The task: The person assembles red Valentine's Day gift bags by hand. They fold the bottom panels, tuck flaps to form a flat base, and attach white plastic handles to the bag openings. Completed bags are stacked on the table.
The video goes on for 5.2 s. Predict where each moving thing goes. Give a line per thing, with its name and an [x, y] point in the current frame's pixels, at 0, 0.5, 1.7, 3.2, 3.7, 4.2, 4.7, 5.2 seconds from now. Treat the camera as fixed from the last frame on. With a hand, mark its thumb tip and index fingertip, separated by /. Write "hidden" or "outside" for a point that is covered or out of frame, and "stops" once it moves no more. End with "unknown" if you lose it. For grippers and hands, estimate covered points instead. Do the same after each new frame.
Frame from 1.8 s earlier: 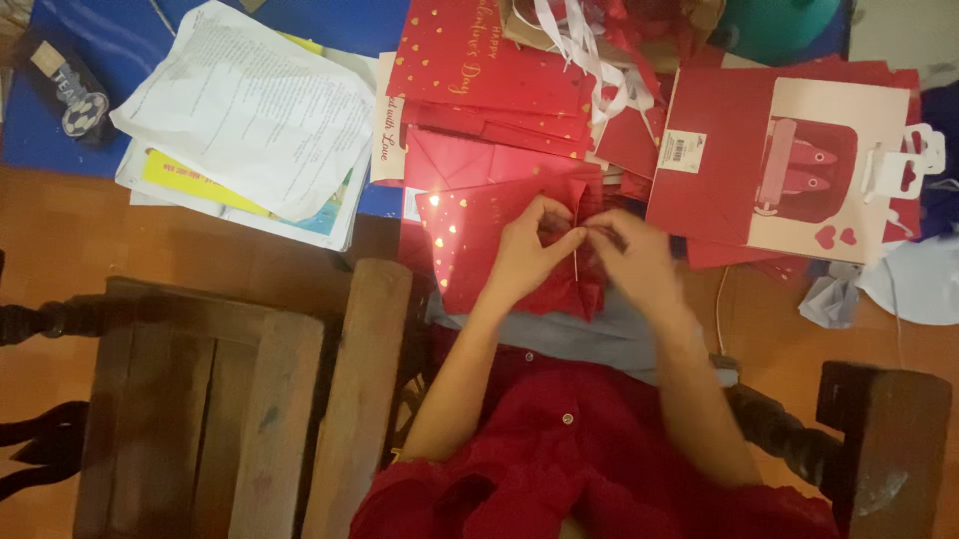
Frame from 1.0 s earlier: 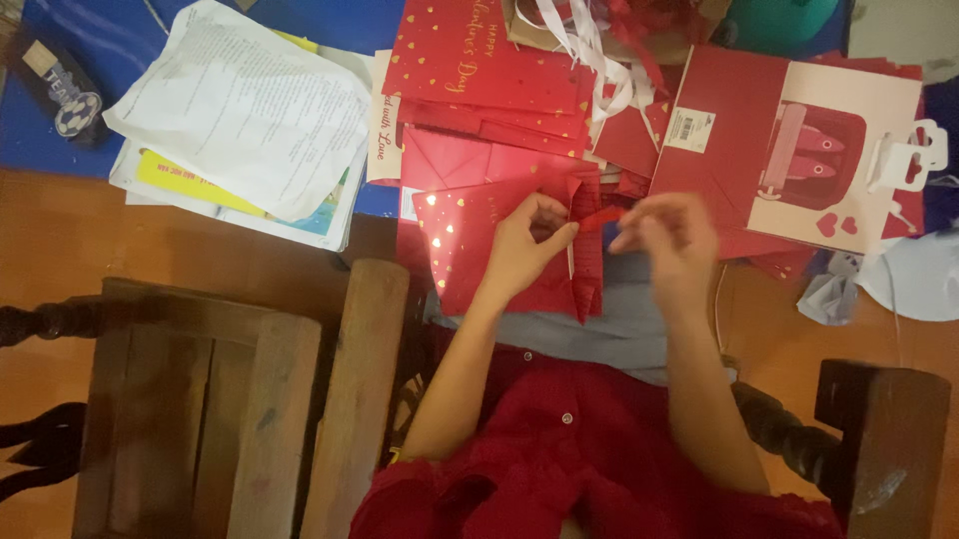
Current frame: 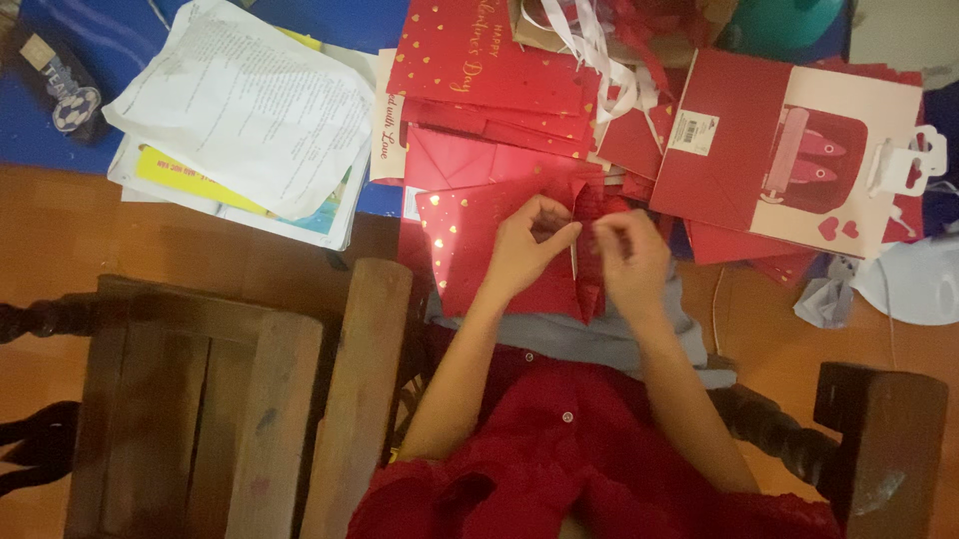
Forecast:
red Valentine's gift bag with gold hearts: [493, 228] [493, 226] [536, 300] [497, 184] [483, 211] [492, 209] stops
red ribbon handle: hidden hidden hidden hidden hidden hidden [627, 125] [620, 175]
left hand: [574, 227]/[565, 216] [571, 218]/[559, 201] [567, 242]/[562, 225] [576, 222]/[565, 212] [577, 225]/[554, 200] [556, 233]/[552, 222] [565, 227]/[557, 229] [551, 235]/[551, 222]
right hand: [600, 221]/[598, 226] [607, 223]/[596, 221] [604, 263]/[593, 217] [599, 247]/[591, 242] [631, 208]/[622, 202] [652, 93]/[668, 85] [626, 178]/[625, 169] [582, 226]/[582, 216]

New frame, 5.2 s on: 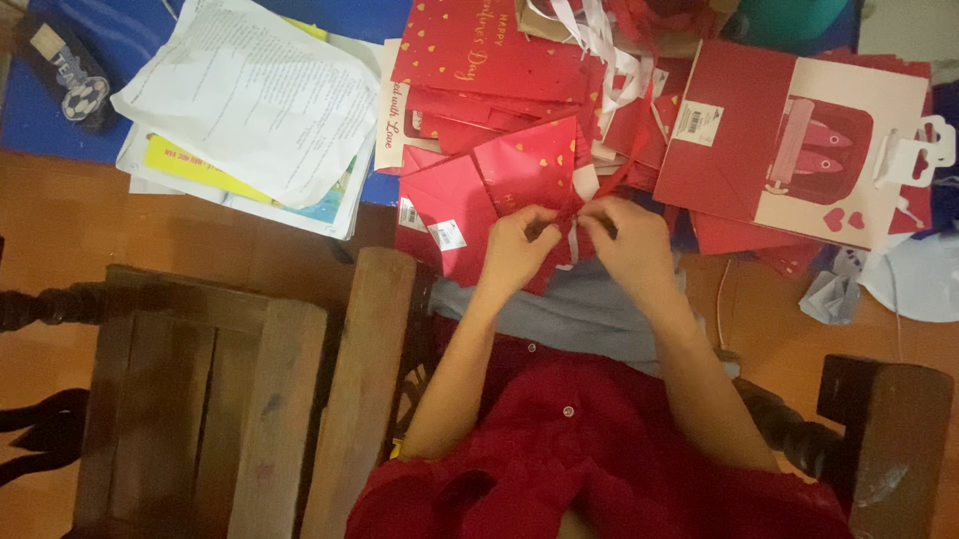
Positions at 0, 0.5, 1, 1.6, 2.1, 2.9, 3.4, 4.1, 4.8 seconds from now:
red ribbon handle: [625, 168] [628, 160] [624, 163] [613, 172] [607, 190] [582, 213] [560, 216] [503, 205] [486, 224]
left hand: [554, 228]/[555, 216] [562, 227]/[563, 218] [539, 206]/[544, 206] [536, 199]/[540, 200] [567, 220]/[564, 214] [537, 205]/[540, 208] [539, 203]/[542, 204] [541, 204]/[545, 202] [507, 213]/[510, 201]

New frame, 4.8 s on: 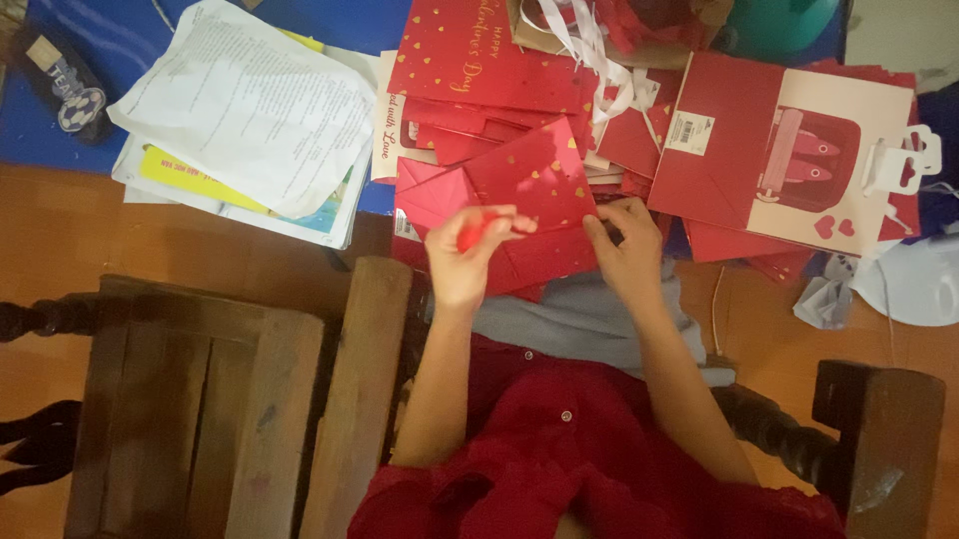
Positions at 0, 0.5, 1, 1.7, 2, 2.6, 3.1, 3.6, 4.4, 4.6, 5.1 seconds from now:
red Valentine's gift bag with gold hearts: [502, 207] [504, 205] [504, 204] [492, 221] [491, 228] stops
red ribbon handle: [482, 232] [528, 262] [533, 256] [555, 251] [555, 250] [558, 265] [562, 251] [566, 242] [566, 240] [584, 200] [584, 205]
left hand: [503, 221]/[506, 209] [482, 286]/[472, 284] [527, 224]/[527, 208] [558, 209]/[551, 205] [559, 216]/[552, 209] [577, 211]/[550, 209] [569, 208]/[549, 211] stops
right hand: [587, 220]/[592, 211] [586, 216]/[591, 207] [588, 220]/[590, 205] [582, 243]/[583, 198] [585, 237]/[577, 209] [579, 214]/[575, 205] [597, 201]/[598, 190] [595, 203]/[599, 197] [581, 204]/[581, 200] [592, 206]/[598, 191] [601, 200]/[598, 198]

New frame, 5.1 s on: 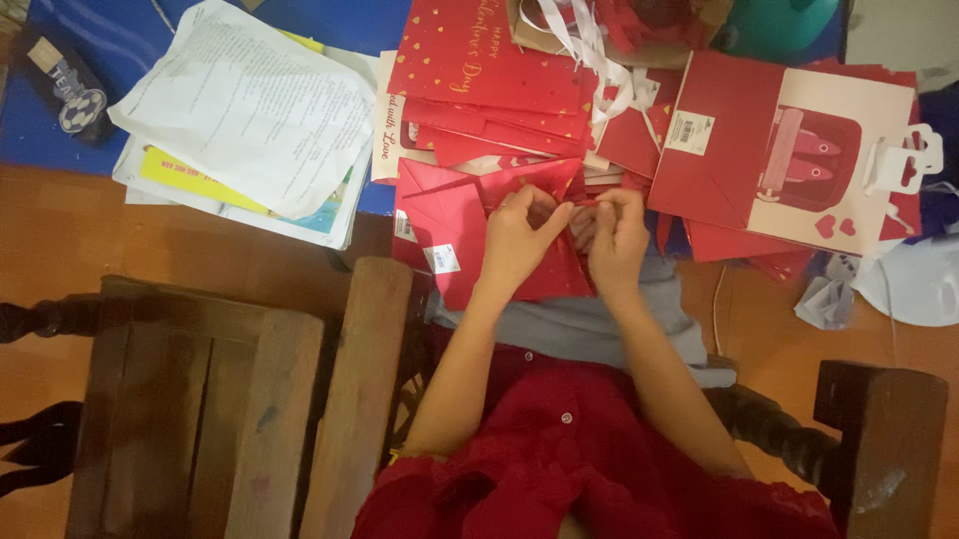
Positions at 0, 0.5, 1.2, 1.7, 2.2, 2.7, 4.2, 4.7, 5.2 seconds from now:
red Valentine's gift bag with gold hearts: [491, 231] [492, 230] [490, 233] [492, 237] [502, 248] [520, 256] [743, 137] [754, 135] [766, 134]
red Valentine's gift bag with white hang tab: [408, 247] [408, 247] [408, 247] [408, 247] [408, 247] [408, 247] [483, 228] [482, 216] [487, 218]
red ribbon handle: [584, 205] [579, 206] [581, 211] [551, 194] [528, 229] hidden hidden hidden hidden
left hand: [568, 207]/[552, 211] [569, 208]/[552, 210] [566, 205]/[547, 214] [563, 214]/[543, 229] [549, 222]/[530, 246] [526, 211]/[512, 237] [544, 275]/[543, 223] [567, 246]/[555, 196] [581, 240]/[561, 205]
right hand: [601, 200]/[599, 198] [587, 206]/[588, 205] [597, 216]/[600, 214] [595, 232]/[582, 210] [573, 287]/[561, 272] [610, 265]/[602, 239] [641, 224]/[647, 187] [690, 218]/[710, 189] [621, 88]/[620, 81]

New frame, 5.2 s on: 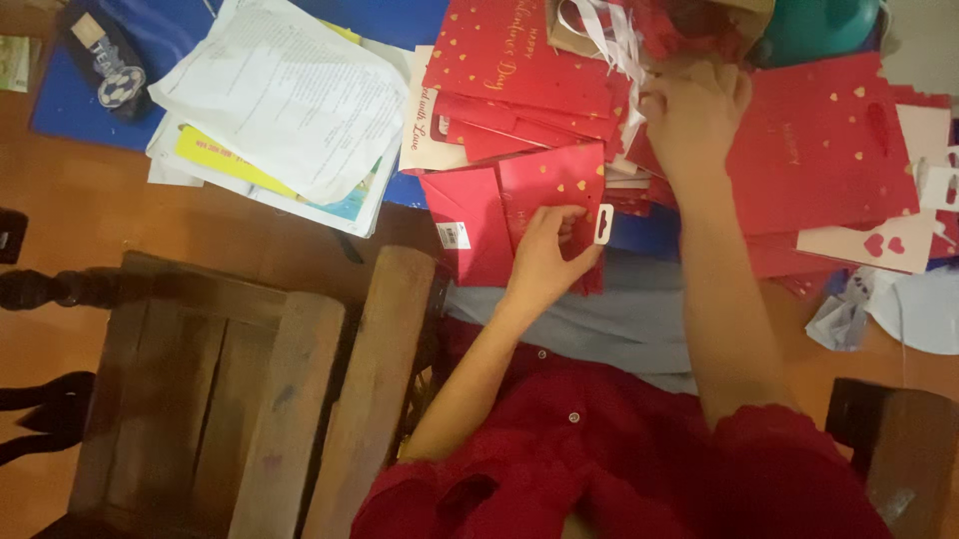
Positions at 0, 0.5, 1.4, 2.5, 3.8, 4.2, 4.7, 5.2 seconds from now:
red Valentine's gift bag with white hang tab: [512, 214] [513, 215] [512, 216] [515, 215] [493, 214] [519, 220] [529, 219] [530, 219]
red ribbon handle: hidden hidden [633, 136] [625, 179] [609, 196] [602, 211] [612, 224] [611, 223]
left hand: [598, 244]/[581, 208] [593, 244]/[581, 211] [562, 240]/[560, 217] [573, 234]/[563, 216] [543, 223]/[539, 212] [565, 239]/[567, 225] [565, 241]/[572, 234] [566, 237]/[567, 240]
right hand: [648, 95]/[648, 89] [644, 65]/[648, 57] [647, 186]/[659, 167] [614, 234]/[605, 216] [614, 269]/[603, 254] [608, 251]/[608, 225] [586, 263]/[588, 250] [589, 261]/[592, 248]

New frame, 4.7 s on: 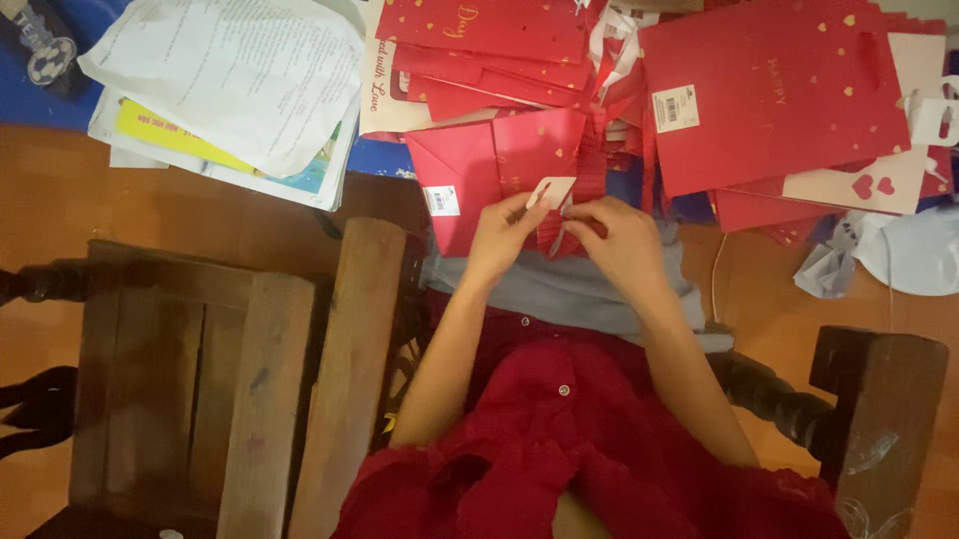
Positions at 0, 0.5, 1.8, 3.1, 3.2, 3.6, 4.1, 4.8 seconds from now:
red Valentine's gift bag with white hang tab: [499, 180] [502, 179] [520, 139] [510, 155] [509, 156] [511, 155] [495, 157] [495, 156]
red ribbon handle: [593, 183] [593, 181] [579, 194] [540, 187] [541, 188] [523, 186] [492, 180] [530, 190]
left hand: [547, 203]/[555, 195] [548, 199]/[549, 202] [561, 191]/[561, 183] [550, 209]/[549, 171] [558, 225]/[552, 174] [534, 188]/[540, 189] [491, 174]/[503, 179] [545, 208]/[541, 195]
right hand: [568, 224]/[571, 211] [572, 222]/[574, 209] [588, 197]/[586, 185] [578, 208]/[572, 195] [578, 208]/[572, 195] [579, 207]/[574, 194] [566, 217]/[567, 208] [569, 209]/[570, 193]

